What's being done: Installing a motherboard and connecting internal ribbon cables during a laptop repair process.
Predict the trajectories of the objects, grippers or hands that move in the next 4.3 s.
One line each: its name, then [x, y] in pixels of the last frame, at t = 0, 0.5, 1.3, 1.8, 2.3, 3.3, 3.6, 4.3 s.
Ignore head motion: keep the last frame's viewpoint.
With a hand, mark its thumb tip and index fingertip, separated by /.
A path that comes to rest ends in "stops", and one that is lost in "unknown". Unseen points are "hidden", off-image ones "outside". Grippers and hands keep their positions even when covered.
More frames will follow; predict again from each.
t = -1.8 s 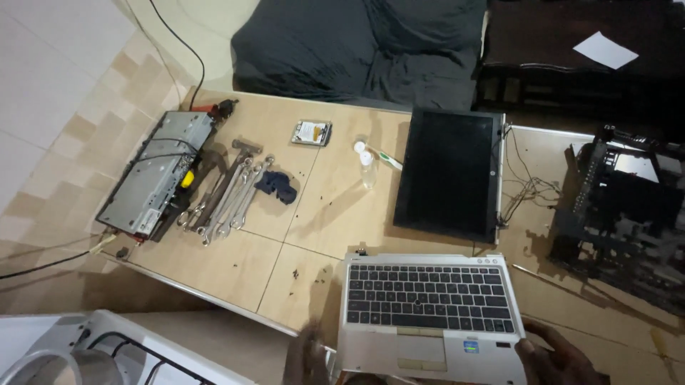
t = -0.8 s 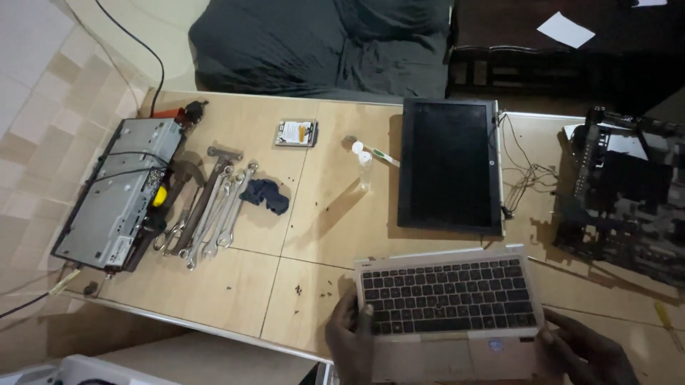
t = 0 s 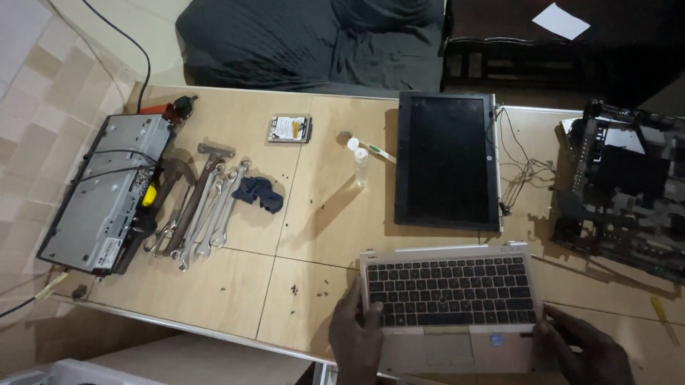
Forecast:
laptop keyboard assembly with blue motherboard: [449, 312] [453, 319] [499, 294] [504, 276] [472, 290] [481, 315] [482, 315] [476, 323]
left hand: [377, 304]/[357, 279] [389, 304]/[361, 281] [410, 266]/[416, 251] [446, 253]/[446, 232] [449, 248]/[447, 242] [498, 263]/[477, 234] [513, 271]/[502, 242] [502, 281]/[504, 254]
right hand: [540, 325]/[544, 307] [543, 308]/[532, 320] [624, 347]/[605, 367] unknown

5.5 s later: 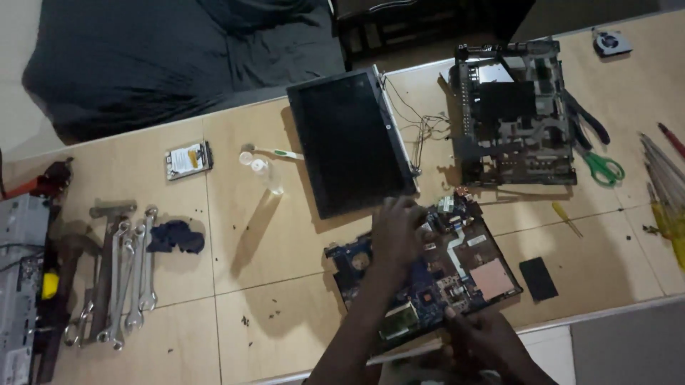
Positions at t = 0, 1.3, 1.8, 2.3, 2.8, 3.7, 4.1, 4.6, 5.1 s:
thin metal tool: [524, 200] [524, 200] [524, 200] [503, 198] [493, 205] [524, 206] stops
left hand: [429, 232]/[427, 211] [359, 304]/[343, 309] [330, 306]/[310, 283] [360, 241]/[324, 227] [475, 229]/[463, 186] [354, 307]/[329, 301] [358, 310]/[350, 316] [345, 302]/[347, 307] [392, 267]/[370, 252]
right hand: [445, 303]/[452, 348] [499, 255]/[497, 254] [620, 227]/[638, 200] [520, 203]/[515, 191] [516, 212]/[517, 204] [540, 252]/[535, 243] [496, 253]/[494, 243] [500, 259]/[497, 250] [523, 221]/[522, 213]

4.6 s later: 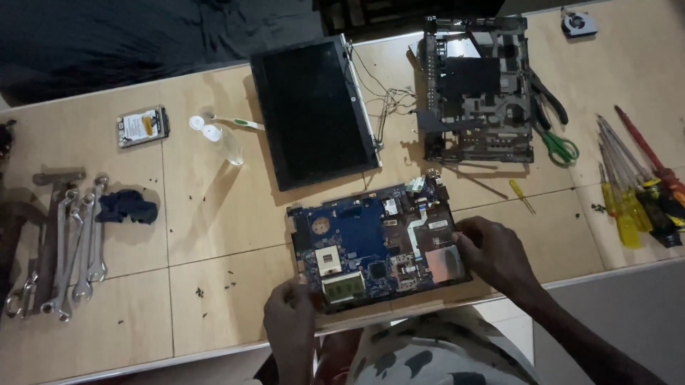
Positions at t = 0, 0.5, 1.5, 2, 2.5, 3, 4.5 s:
laptop keyboard assembly with blue motherboard: [378, 244] [384, 242] [392, 231] [392, 231] [390, 231] [388, 240] [377, 244]
small circuit board with white ribbon cable: [417, 187] [417, 187] [434, 189] [434, 191] [436, 188] [421, 189] [421, 189]
left hand: [298, 277]/[302, 282] [343, 240]/[323, 226] [443, 197]/[440, 168] [440, 199]/[440, 168] [437, 199]/[438, 173] [403, 203]/[387, 172] [306, 254]/[292, 234]
right hand: [454, 236]/[453, 227] [476, 197]/[477, 190] [458, 187]/[454, 181] [455, 190]/[452, 184] [455, 191]/[456, 194] [454, 198]/[453, 198] [448, 208]/[444, 198]

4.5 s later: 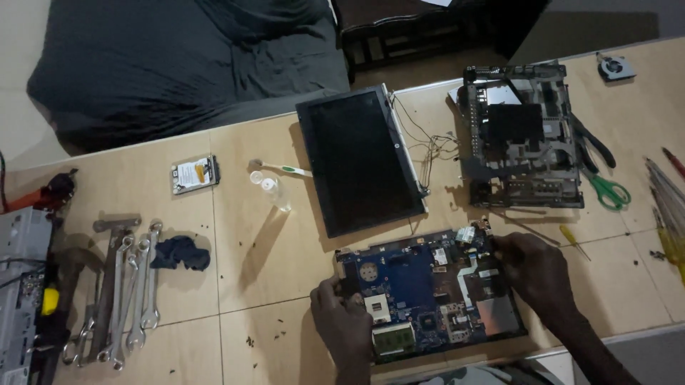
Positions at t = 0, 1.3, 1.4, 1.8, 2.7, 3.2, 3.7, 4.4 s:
laptop keyboard assembly with blue motherboard: [428, 294] [430, 294] [428, 295] [427, 295] [423, 290] [424, 291] [423, 283] [423, 274]
left hand: [355, 303]/[340, 282] [349, 312]/[343, 300] [349, 313]/[343, 303] [351, 311]/[339, 300] [349, 308]/[337, 296] [455, 267]/[445, 238] [487, 248]/[480, 208] [489, 245]/[478, 207]
right hand: [499, 256]/[495, 246] [491, 250]/[494, 247] [489, 247]/[497, 252] [495, 254]/[495, 241] [504, 250]/[502, 231] [505, 267]/[496, 236] [507, 271]/[493, 238] [505, 266]/[504, 244]

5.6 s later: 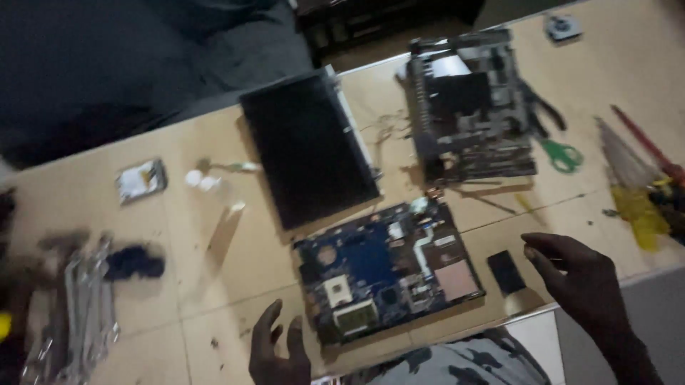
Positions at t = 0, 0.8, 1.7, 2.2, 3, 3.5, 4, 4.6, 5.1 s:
small circuit board with white ribbon cable: [423, 207] [423, 207] [431, 209] [449, 206] [444, 202] [435, 204] [449, 200] [442, 206] [445, 211]
left hand: [293, 319]/[278, 303] [384, 340]/[378, 325] [433, 214]/[420, 192] [424, 214]/[424, 216] [449, 208]/[444, 195] [424, 203]/[422, 204] [446, 205]/[448, 196] [444, 228]/[437, 203] [435, 222]/[437, 201]
right hand: [528, 255]/[524, 242] [507, 348]/[498, 337] [592, 270]/[572, 252] [576, 250]/[560, 236] [536, 235]/[520, 222] [498, 220]/[488, 214] [459, 210]/[450, 196] [453, 200]/[452, 200] [464, 201]/[460, 189]

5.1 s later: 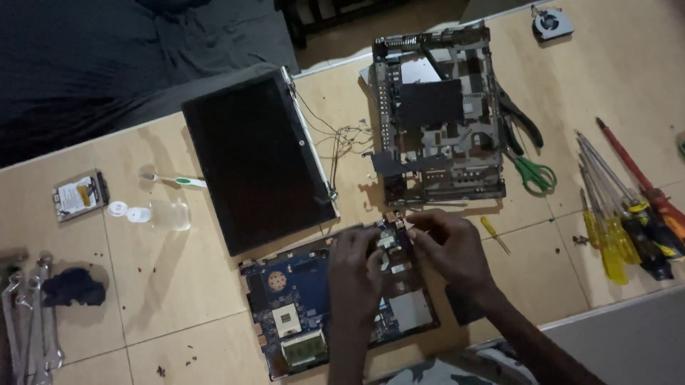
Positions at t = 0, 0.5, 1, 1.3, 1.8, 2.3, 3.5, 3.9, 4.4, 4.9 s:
small circuit board with white ribbon cable: [387, 241] [384, 234] [375, 244] [379, 244] [382, 245] [384, 239] [386, 238] [387, 237] [377, 231] [384, 231]
left hand: [376, 253]/[379, 232] [384, 243]/[375, 231] [366, 237]/[370, 235] [368, 241]/[369, 241] [376, 241]/[377, 237] [377, 228]/[382, 220] [379, 230]/[385, 223] [378, 234]/[385, 223] [361, 231]/[362, 228] [372, 228]/[373, 225]
right hand: [408, 232]/[405, 217] [401, 233]/[401, 223] [378, 233]/[372, 224] [395, 248]/[390, 229] [394, 251]/[392, 232] [388, 235]/[382, 220] [395, 237]/[392, 219] [393, 235]/[389, 215] [395, 230]/[395, 218] [397, 235]/[396, 221]

